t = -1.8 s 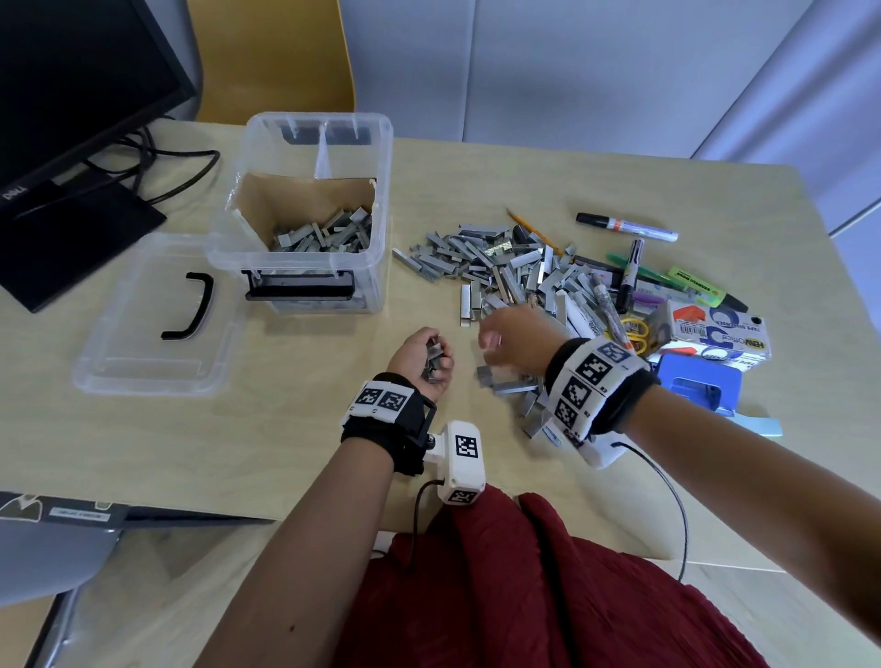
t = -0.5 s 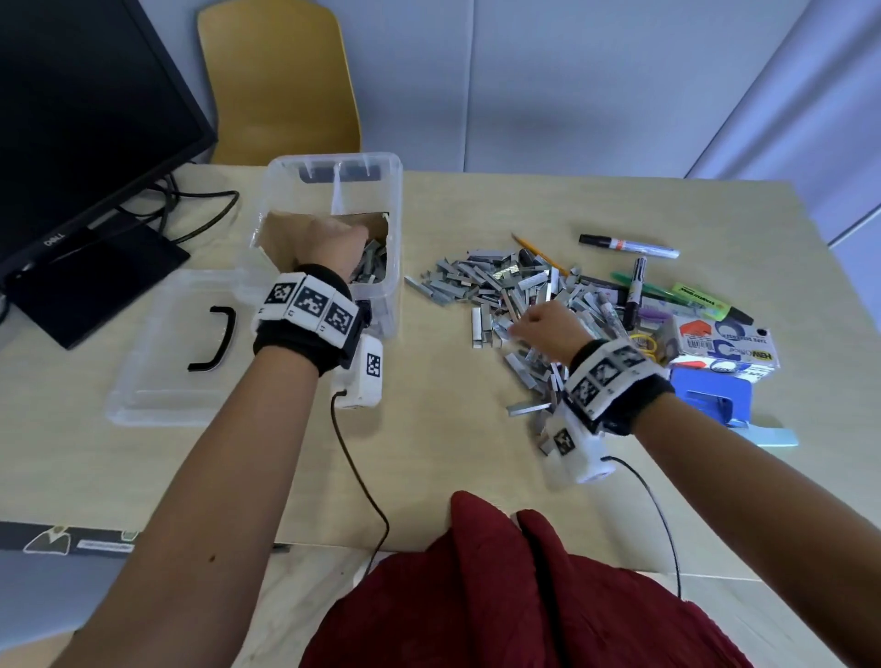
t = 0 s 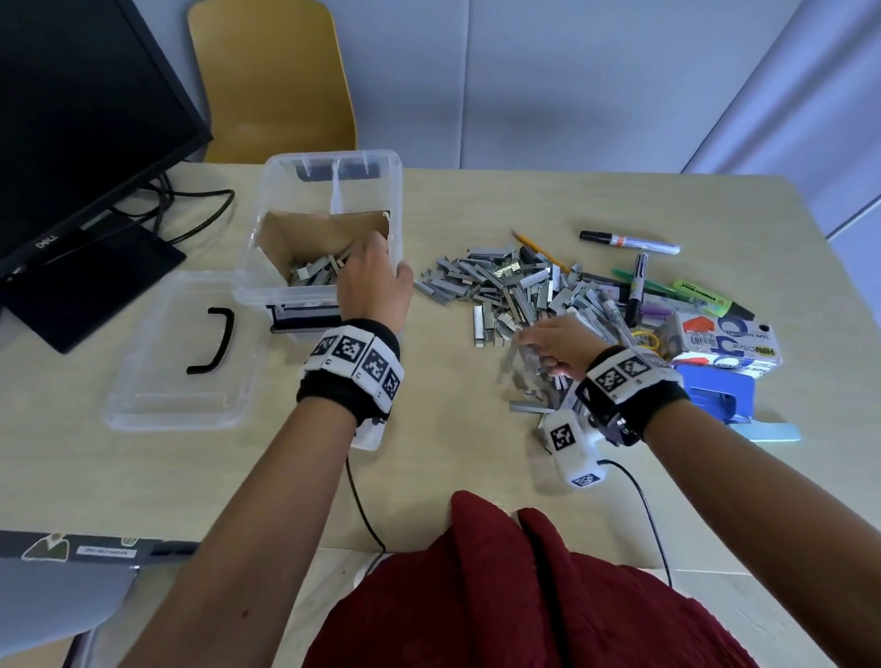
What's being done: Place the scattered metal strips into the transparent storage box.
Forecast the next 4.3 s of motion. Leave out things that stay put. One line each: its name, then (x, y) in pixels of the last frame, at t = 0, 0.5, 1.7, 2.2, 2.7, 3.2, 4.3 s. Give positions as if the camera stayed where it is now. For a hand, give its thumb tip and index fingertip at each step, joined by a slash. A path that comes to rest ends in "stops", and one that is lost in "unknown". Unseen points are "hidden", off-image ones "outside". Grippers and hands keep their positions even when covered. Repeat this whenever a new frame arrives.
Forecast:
bunch of metal staple strips: hidden (580, 320) (534, 325) (527, 353) (520, 379) (440, 212) hidden
bunch of metal staple strips: hidden hidden (469, 323) (461, 325) (451, 328) (302, 236) hidden
left hand: (397, 254)/(387, 252) (490, 315)/(466, 296) (488, 328)/(471, 327) (473, 341)/(472, 332) (465, 280)/(477, 293) (292, 222)/(293, 215) (314, 243)/(320, 212)
right hand: (514, 337)/(525, 347) (581, 313)/(570, 322) (534, 332)/(548, 338) (513, 383)/(518, 373) (512, 362)/(519, 378) (426, 212)/(433, 231) (440, 230)/(421, 232)

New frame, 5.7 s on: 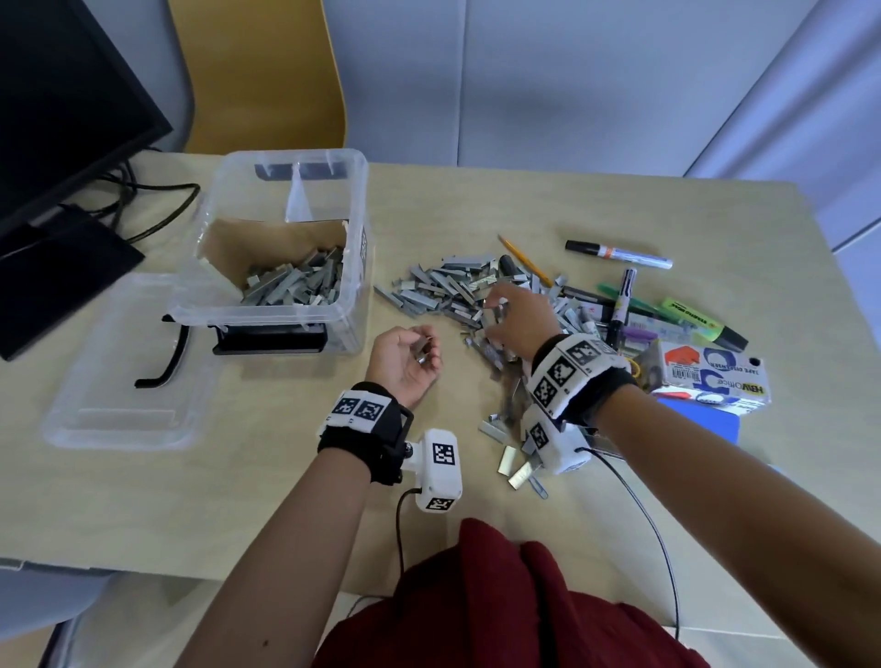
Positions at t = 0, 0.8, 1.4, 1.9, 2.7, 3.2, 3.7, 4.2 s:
bunch of metal staple strips: (421, 348) (427, 376) (430, 376) (424, 376) (433, 378) (424, 387) (451, 390) hidden
left hand: (419, 338)/(432, 331) (423, 340)/(440, 356) (424, 336)/(442, 354) (419, 337)/(432, 357) (439, 341)/(446, 359) (430, 349)/(436, 369) (476, 349)/(468, 375) (529, 376)/(506, 376)
right hand: (493, 328)/(488, 306) (482, 342)/(476, 330) (457, 318)/(453, 313) (466, 330)/(464, 334) (470, 363)/(465, 358) (481, 435)/(479, 419) (576, 331)/(547, 324) (569, 349)/(574, 365)

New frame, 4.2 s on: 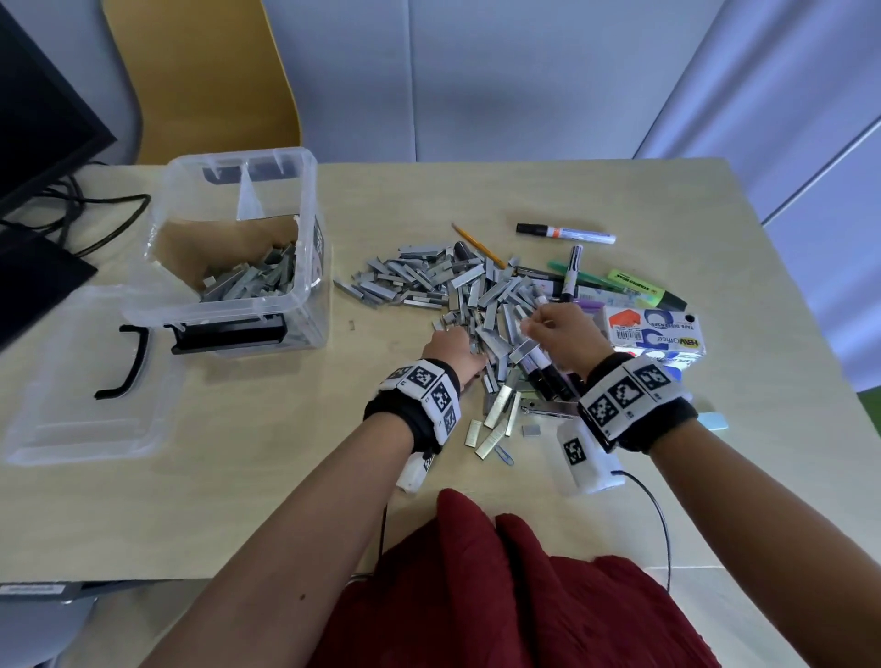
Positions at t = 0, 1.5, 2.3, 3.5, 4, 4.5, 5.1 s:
bunch of metal staple strips: hidden (442, 355) (258, 259) hidden hidden hidden hidden
left hand: (489, 353)/(469, 356) (469, 320)/(465, 331) (245, 207)/(265, 234) (166, 262)/(157, 228) (359, 240)/(379, 245) (417, 302)/(430, 263) (416, 274)/(411, 277)
right hand: (523, 322)/(528, 337) (498, 335)/(532, 344) (332, 282)/(346, 297) (218, 243)/(206, 249) (434, 249)/(427, 262) (469, 316)/(464, 320) (460, 300)/(456, 309)

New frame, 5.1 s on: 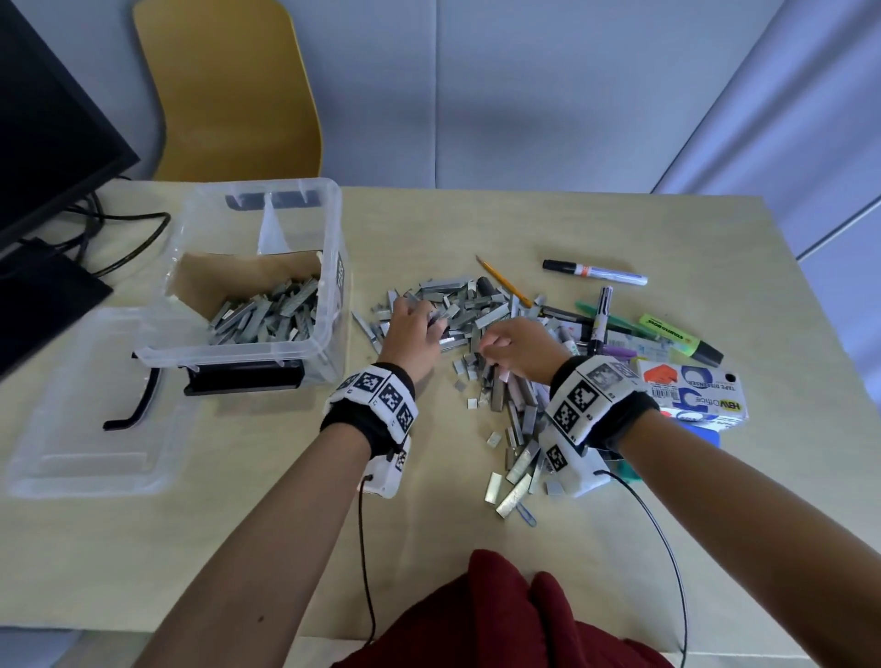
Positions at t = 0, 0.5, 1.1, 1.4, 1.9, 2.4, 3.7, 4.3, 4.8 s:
bunch of metal staple strips: hidden (425, 337) (406, 347) (391, 369) (354, 434) (373, 419) hidden hidden hidden
left hand: (439, 314)/(433, 314) (415, 315)/(421, 320) (407, 329)/(416, 319) (379, 352)/(405, 357) (328, 392)/(352, 410) (354, 378)/(374, 391) (333, 209)/(346, 266) (290, 247)/(271, 251) (375, 292)/(391, 291)
right hand: (484, 344)/(479, 352) (448, 338)/(442, 332) (461, 336)/(458, 330) (406, 363)/(400, 354) (414, 376)/(412, 384) (362, 379)/(366, 383) (465, 391)/(455, 392) (468, 384)/(464, 387) (462, 359)/(460, 365)

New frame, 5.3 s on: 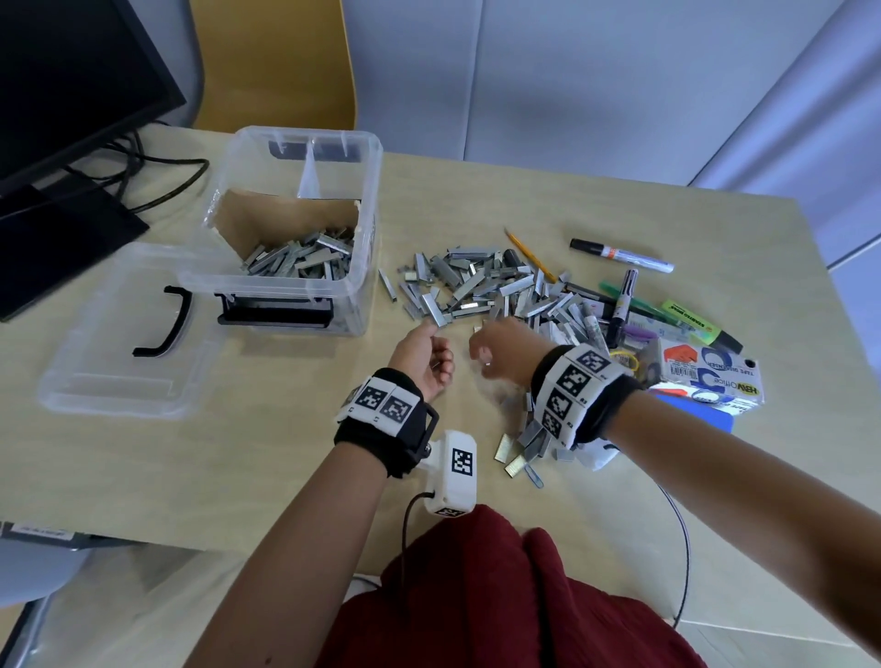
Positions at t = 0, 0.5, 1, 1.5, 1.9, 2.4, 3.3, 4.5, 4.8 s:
bunch of metal staple strips: hidden hidden hidden (408, 348) (426, 345) (406, 349) (412, 330) (402, 322) (382, 328)
left hand: (436, 326)/(446, 346) (428, 334)/(448, 341) (383, 337)/(394, 342) (397, 327)/(420, 324) (400, 315)/(436, 322) (408, 321)/(423, 316) (401, 301)/(429, 302) (407, 294)/(423, 306) (392, 303)/(397, 319)
right hand: (483, 363)/(473, 357) (444, 353)/(445, 355) (407, 302)/(419, 297) (435, 310)/(445, 317) (426, 319)/(429, 322) (448, 306)/(432, 294) (422, 303)/(423, 299) (432, 297)/(428, 295) (436, 357)/(431, 345)

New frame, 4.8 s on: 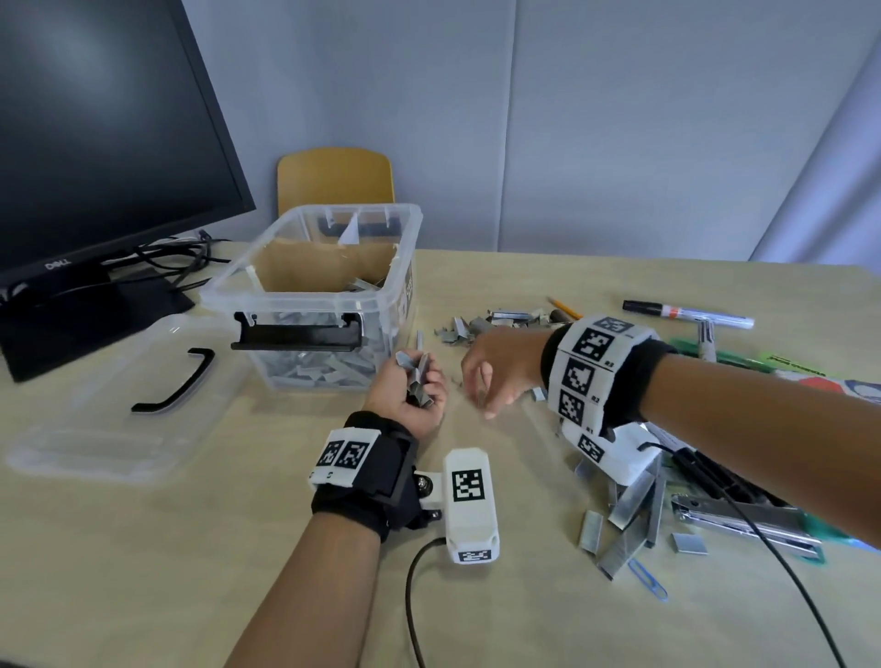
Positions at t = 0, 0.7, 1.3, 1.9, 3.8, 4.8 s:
bunch of metal staple strips: (416, 377) (443, 379) (438, 365) (478, 372) hidden hidden
left hand: (427, 354)/(434, 359) (452, 352)/(460, 358) (444, 345)/(452, 345) (462, 340)/(485, 345) (283, 228)/(294, 234) (364, 177)/(379, 175)
right hand: (480, 415)/(474, 403) (489, 345)/(478, 348) (502, 357)/(492, 342) (482, 337)/(478, 339) (331, 217)/(320, 225) (465, 259)/(459, 275)

